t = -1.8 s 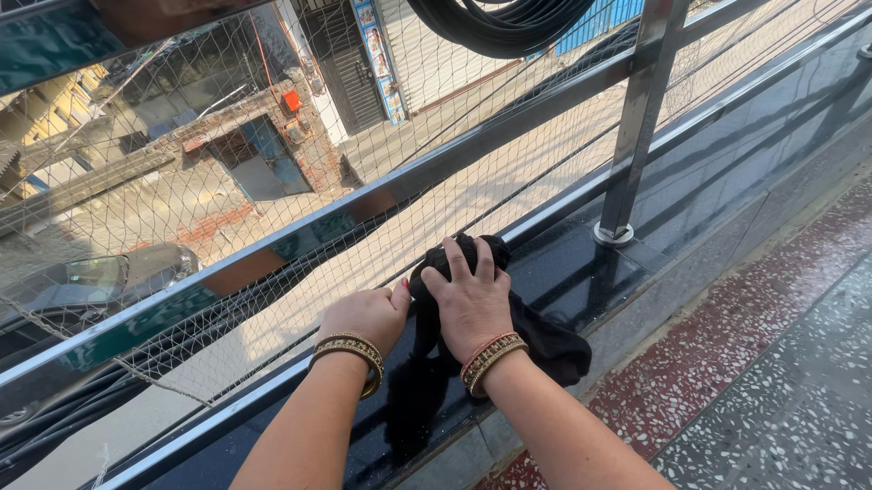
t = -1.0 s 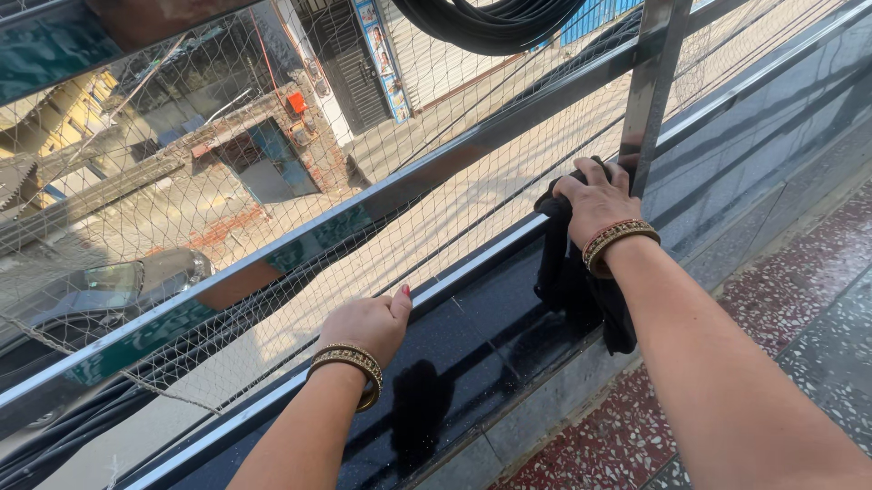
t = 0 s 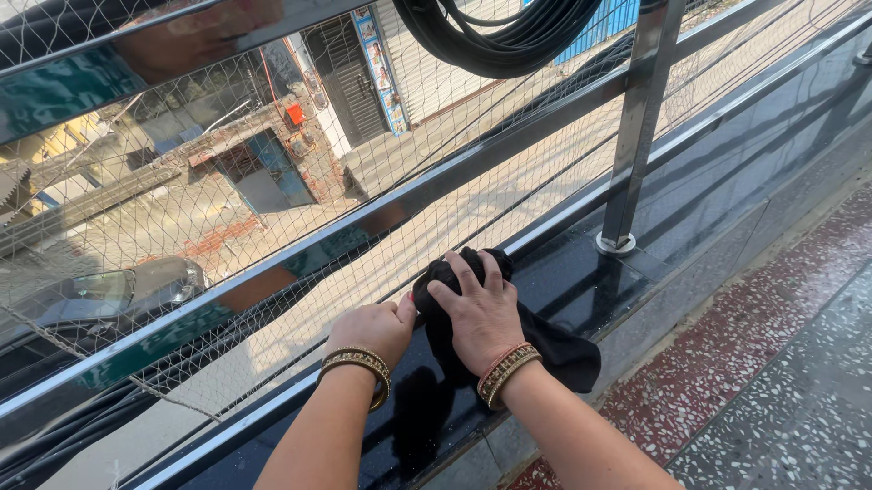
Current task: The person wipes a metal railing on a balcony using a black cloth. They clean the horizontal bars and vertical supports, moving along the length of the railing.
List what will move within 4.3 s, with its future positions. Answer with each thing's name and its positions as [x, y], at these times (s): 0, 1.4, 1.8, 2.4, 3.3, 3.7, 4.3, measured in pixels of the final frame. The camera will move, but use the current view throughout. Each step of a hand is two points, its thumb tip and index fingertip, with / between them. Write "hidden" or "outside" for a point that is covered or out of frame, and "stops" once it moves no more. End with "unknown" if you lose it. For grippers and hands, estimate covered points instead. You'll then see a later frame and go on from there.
black cloth: [490, 306] [563, 268] [499, 312] [544, 272] [513, 308] [494, 313] [569, 255]
right hand: [454, 314]/[432, 285] [533, 257]/[514, 236] [448, 314]/[438, 289] [549, 261]/[522, 230] [468, 305]/[457, 289] [457, 314]/[435, 285] [572, 245]/[551, 209]

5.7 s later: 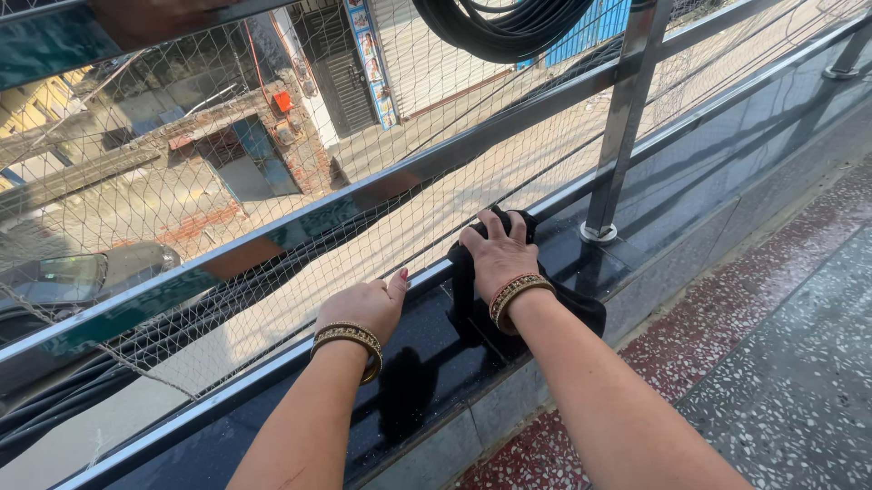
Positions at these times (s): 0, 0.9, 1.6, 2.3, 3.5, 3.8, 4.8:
black cloth: [507, 272] [508, 275] [445, 325] [454, 297] [415, 338] [420, 311] [482, 295]
left hand: [401, 269]/[387, 303] [325, 371]/[313, 340] [335, 383]/[311, 344] [327, 383]/[317, 333] [337, 378]/[306, 316] [334, 380]/[312, 312] [291, 399]/[271, 353]
right hand: [487, 270]/[463, 240] [490, 268]/[465, 238] [387, 336]/[376, 295] [457, 287]/[428, 260] [361, 348]/[337, 309] [405, 311]/[376, 282] [443, 290]/[433, 271]

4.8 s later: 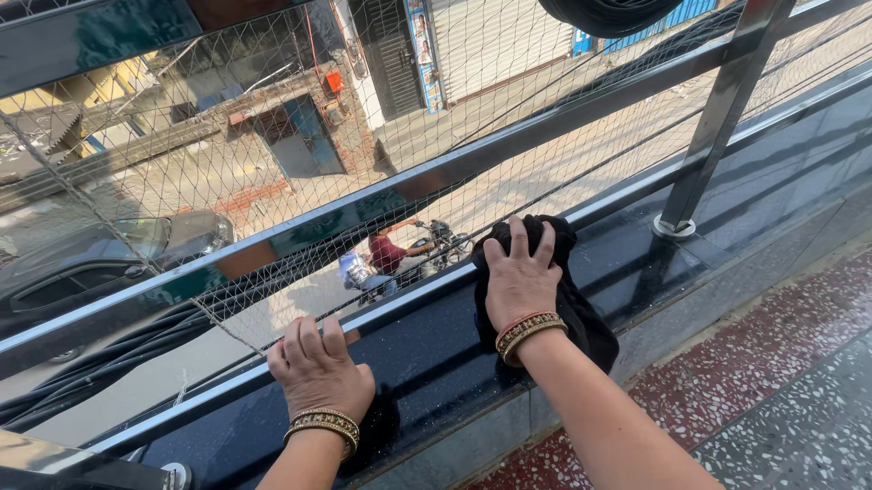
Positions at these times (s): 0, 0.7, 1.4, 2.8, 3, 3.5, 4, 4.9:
black cloth: [542, 283] [458, 311] [570, 257] [461, 303] [499, 292] [538, 273] [457, 335] [490, 294]
left hand: [348, 367]/[334, 320] [343, 378]/[331, 331] [347, 370]/[334, 318] [356, 380]/[332, 314] stops
right hand: [503, 275]/[493, 255] [451, 312]/[421, 277] [572, 251]/[550, 208] [456, 315]/[430, 271] [495, 290]/[474, 243] [510, 276]/[497, 237] [397, 350]/[371, 304] [476, 302]/[452, 263]

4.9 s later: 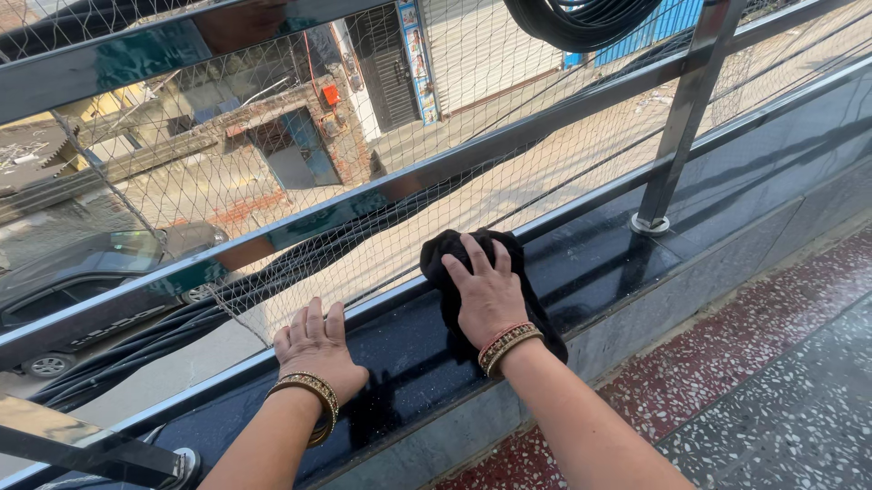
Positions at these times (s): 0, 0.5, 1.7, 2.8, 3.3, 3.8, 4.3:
black cloth: [484, 289] [434, 325] [453, 283] [439, 315] [414, 322] [410, 336] [275, 405]
left hand: [356, 374]/[335, 305] [364, 371]/[334, 304] [347, 356]/[338, 290] [359, 360]/[326, 294] [263, 402]/[236, 342] [234, 435]/[212, 368] [197, 366]/[171, 325]
right hand: [470, 296]/[447, 259] [421, 322]/[389, 288] [466, 281]/[439, 249] [398, 319]/[374, 274] [401, 320]/[371, 281] [392, 340]/[368, 291] [223, 432]/[192, 393]

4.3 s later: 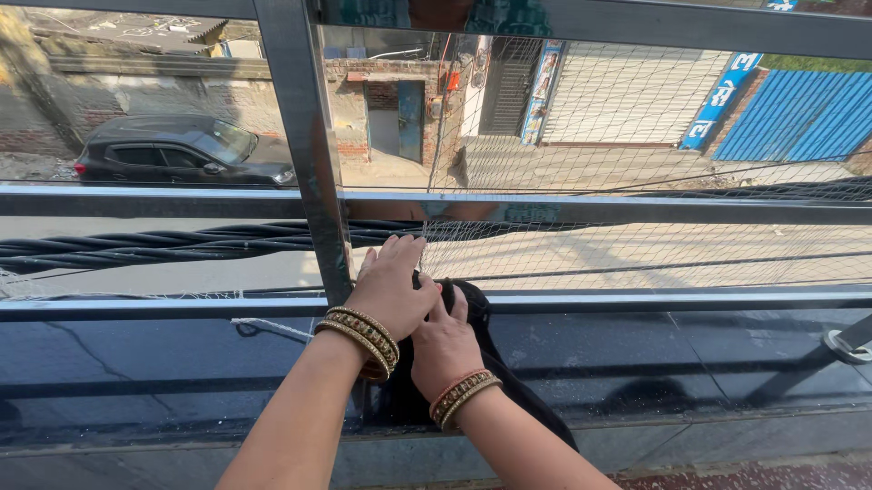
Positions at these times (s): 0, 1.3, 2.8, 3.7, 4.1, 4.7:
black cloth: [470, 347] [620, 346] [674, 213] outside outside outside
left hand: [436, 283]/[418, 237] [427, 229]/[423, 227] [521, 224]/[498, 164] [514, 211]/[517, 173] [505, 210]/[518, 176] [506, 216]/[522, 180]
right hand: [418, 349]/[402, 302] [623, 333]/[618, 284] [622, 224]/[623, 178] [834, 224]/[859, 188] outside [846, 227]/[843, 194]

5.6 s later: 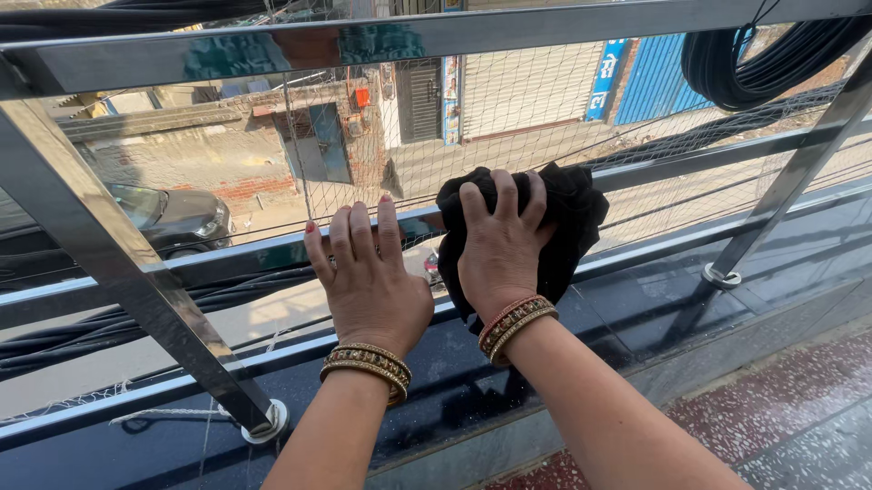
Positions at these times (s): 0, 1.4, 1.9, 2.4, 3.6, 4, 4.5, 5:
black cloth: [525, 231] [334, 88] [247, 98] [352, 105] [609, 88] [601, 93] [547, 109] [601, 109]
left hand: [407, 271]/[383, 199] [151, 174]/[119, 113] [184, 184]/[141, 135] [289, 200]/[214, 144] [428, 119]/[398, 70] [391, 121]/[386, 78] [372, 135]/[376, 80] [394, 157]/[388, 69]
right hand: [475, 233]/[465, 191] [328, 67]/[298, 1] [155, 96]/[44, 24] [301, 70]/[257, 23] [564, 90]/[566, 38] [552, 84]/[551, 24] [501, 109]/[493, 47] [560, 104]/[560, 44]

